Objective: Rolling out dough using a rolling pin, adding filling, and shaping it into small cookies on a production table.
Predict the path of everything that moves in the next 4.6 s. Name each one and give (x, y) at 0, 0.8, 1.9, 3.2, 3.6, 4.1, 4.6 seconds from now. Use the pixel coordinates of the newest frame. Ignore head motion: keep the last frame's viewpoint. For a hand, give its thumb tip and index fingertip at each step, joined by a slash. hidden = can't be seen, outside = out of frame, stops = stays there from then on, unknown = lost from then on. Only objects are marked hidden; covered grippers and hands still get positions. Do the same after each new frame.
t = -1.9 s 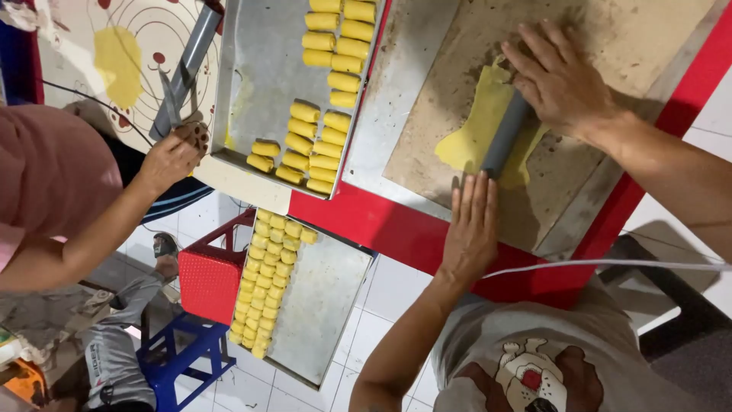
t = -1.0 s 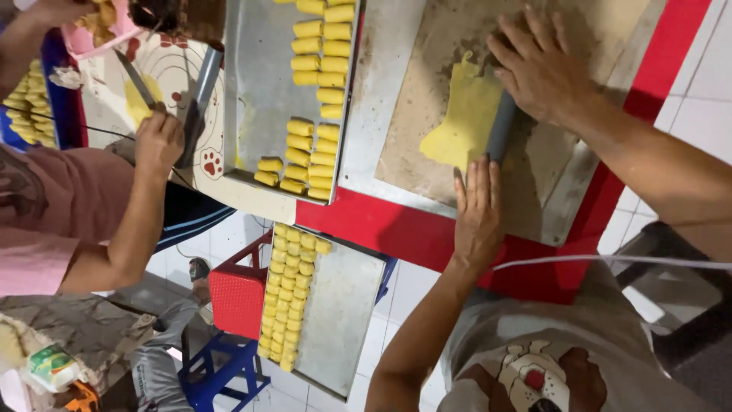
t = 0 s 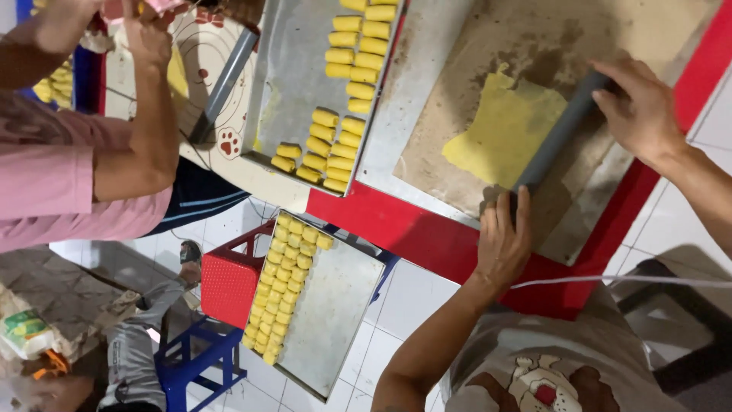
gray rolling pin: (552, 143) (476, 140) (469, 155) (460, 165) (436, 159) (422, 145) (415, 145)
yellow dough sheet: (507, 132) (492, 142) (487, 143) (482, 150) (485, 143) (485, 135) (485, 135)
small yellow dough scrap: hidden hidden hidden hidden hidden (461, 79) (481, 87)
left hand: (508, 215)/(520, 190) (458, 187)/(448, 166) (439, 199)/(438, 176) (442, 204)/(428, 180) (424, 184)/(400, 158) (418, 181)/(401, 156) (402, 171)/(396, 154)
right hand: (599, 93)/(593, 64) (491, 93)/(490, 61) (482, 103)/(478, 69) (470, 113)/(465, 77) (423, 99)/(418, 54) (472, 19)/(462, 3) (466, 76)/(471, 70)

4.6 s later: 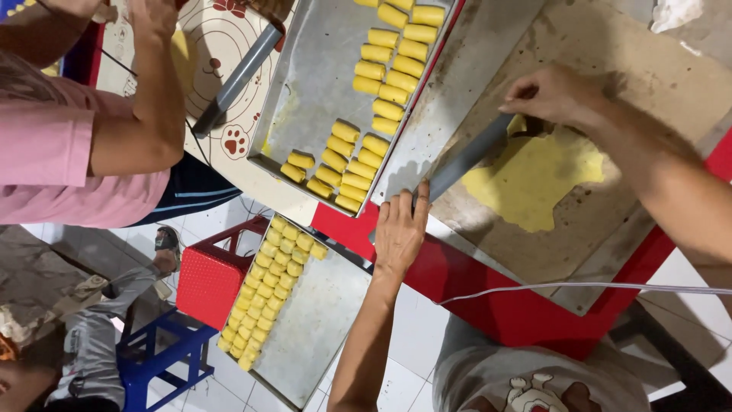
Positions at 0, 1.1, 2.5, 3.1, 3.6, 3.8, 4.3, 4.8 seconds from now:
gray rolling pin: (444, 175) (445, 177) (466, 161) (460, 177) (466, 182) (466, 183) (459, 178) (466, 169)
small yellow dough scrap: (516, 124) (533, 125) (523, 137) (522, 137) (524, 139) (523, 139) (520, 140) (531, 134)
left hand: (425, 200)/(422, 182) (434, 211)/(419, 188) (457, 204)/(439, 180) (451, 219)/(434, 195) (455, 222)/(439, 197) (456, 224)/(439, 197) (452, 214)/(438, 195) (516, 162)/(513, 127)
right hand: (504, 111)/(508, 104) (558, 125)/(554, 111) (531, 128)/(519, 119) (553, 171)/(537, 146) (552, 143)/(540, 121) (551, 147)/(540, 131) (524, 138)/(524, 132) (545, 129)/(536, 127)

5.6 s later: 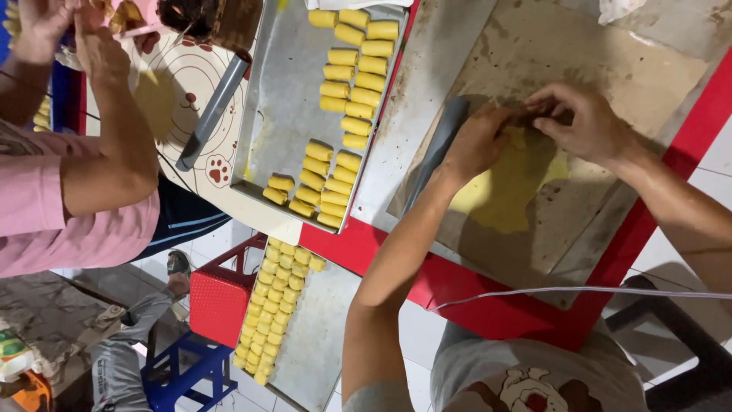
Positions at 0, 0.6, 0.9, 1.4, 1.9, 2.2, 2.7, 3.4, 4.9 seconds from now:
small yellow dough scrap: (514, 133) (524, 122) (509, 129) (499, 131) (503, 129) (504, 131) (502, 129) (499, 129) hidden
left hand: (504, 137)/(525, 113) (516, 120)/(513, 122) (495, 123)/(496, 127) (481, 138)/(488, 136) (493, 132)/(505, 129) (486, 142)/(497, 142) (499, 167)/(499, 137) (494, 170)/(494, 148) (475, 139)/(465, 110)
right hand: (536, 123)/(528, 106) (528, 135)/(521, 115) (543, 128)/(532, 129) (528, 126)/(515, 126) (529, 120)/(518, 115) (524, 128)/(520, 122) (527, 126)/(519, 122) (521, 129)/(512, 119) (522, 124)/(520, 124)

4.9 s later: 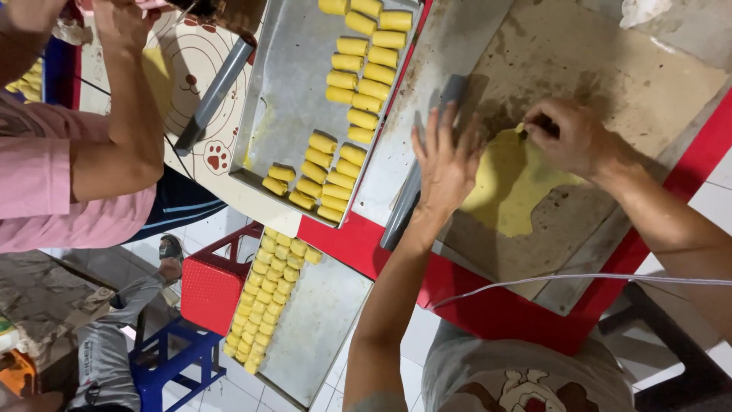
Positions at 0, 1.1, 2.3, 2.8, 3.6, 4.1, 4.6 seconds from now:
left hand: (481, 144)/(474, 113) (515, 136)/(519, 132) (503, 174)/(512, 134) (502, 178)/(512, 140) (506, 176)/(520, 138) (491, 165)/(498, 133) (429, 195)/(406, 168)
right hand: (530, 131)/(528, 131) (534, 138)/(527, 127) (546, 165)/(525, 128) (548, 163)/(519, 135) (538, 152)/(527, 124) (528, 164)/(513, 132) (513, 177)/(499, 131)

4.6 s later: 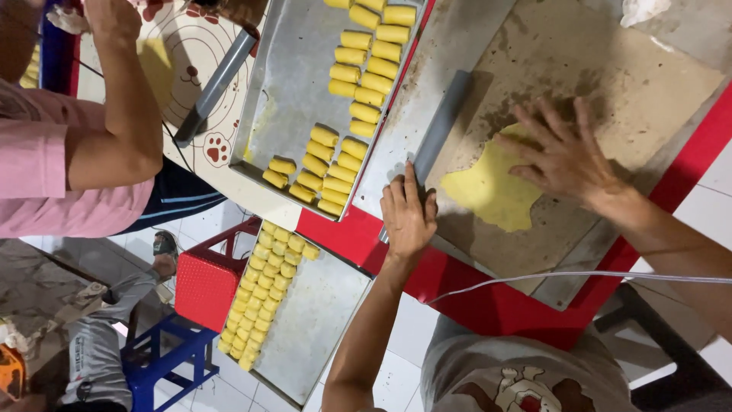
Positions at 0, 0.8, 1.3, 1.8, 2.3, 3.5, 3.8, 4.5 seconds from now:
gray rolling pin: (424, 157) (482, 198) (453, 205) (434, 195) (486, 188) (528, 188) (519, 188) (477, 170)
left hand: (431, 191)/(409, 164) (463, 219)/(460, 204) (420, 234)/(427, 209) (425, 213)/(403, 187) (462, 220)/(459, 190) (480, 255)/(511, 230) (493, 257)/(500, 225) (452, 232)/(449, 191)
right hand: (515, 173)/(503, 128) (516, 156)/(508, 110) (479, 181)/(474, 148) (451, 149)/(446, 114) (519, 115)/(509, 93) (586, 159)/(569, 128) (556, 148)/(558, 115) (576, 105)/(582, 70)

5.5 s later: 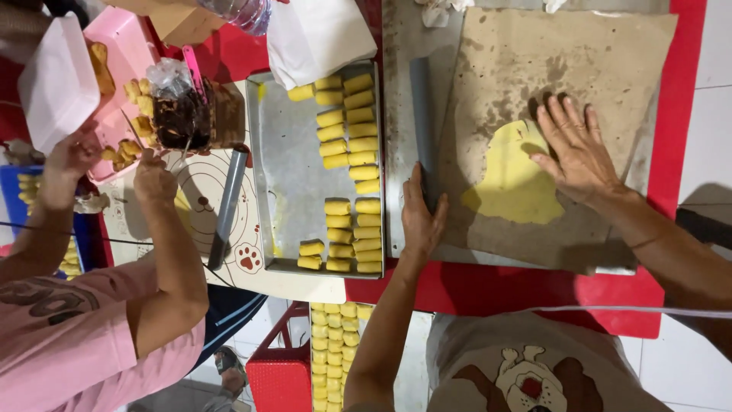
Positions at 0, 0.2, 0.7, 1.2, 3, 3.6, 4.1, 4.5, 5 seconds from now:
gray rolling pin: (426, 143) (408, 149) (387, 154) stops
stained brown paper sheet: (549, 137) (523, 129) (508, 142) stops
left hand: (442, 193)/(415, 164) (429, 191)/(404, 168) (503, 164)/(490, 123) (508, 167)/(497, 124) (238, 204)/(239, 189) (288, 211)/(291, 196) (384, 216)/(391, 200) (433, 234)/(442, 224) (470, 221)/(463, 197)
right hand: (531, 154)/(532, 108) (518, 140)/(515, 90) (509, 150)/(508, 110) (506, 153)/(502, 117) (429, 126)/(407, 106) (382, 146)/(354, 144) (464, 167)/(430, 158) (600, 152)/(577, 127) (603, 153)/(592, 126)

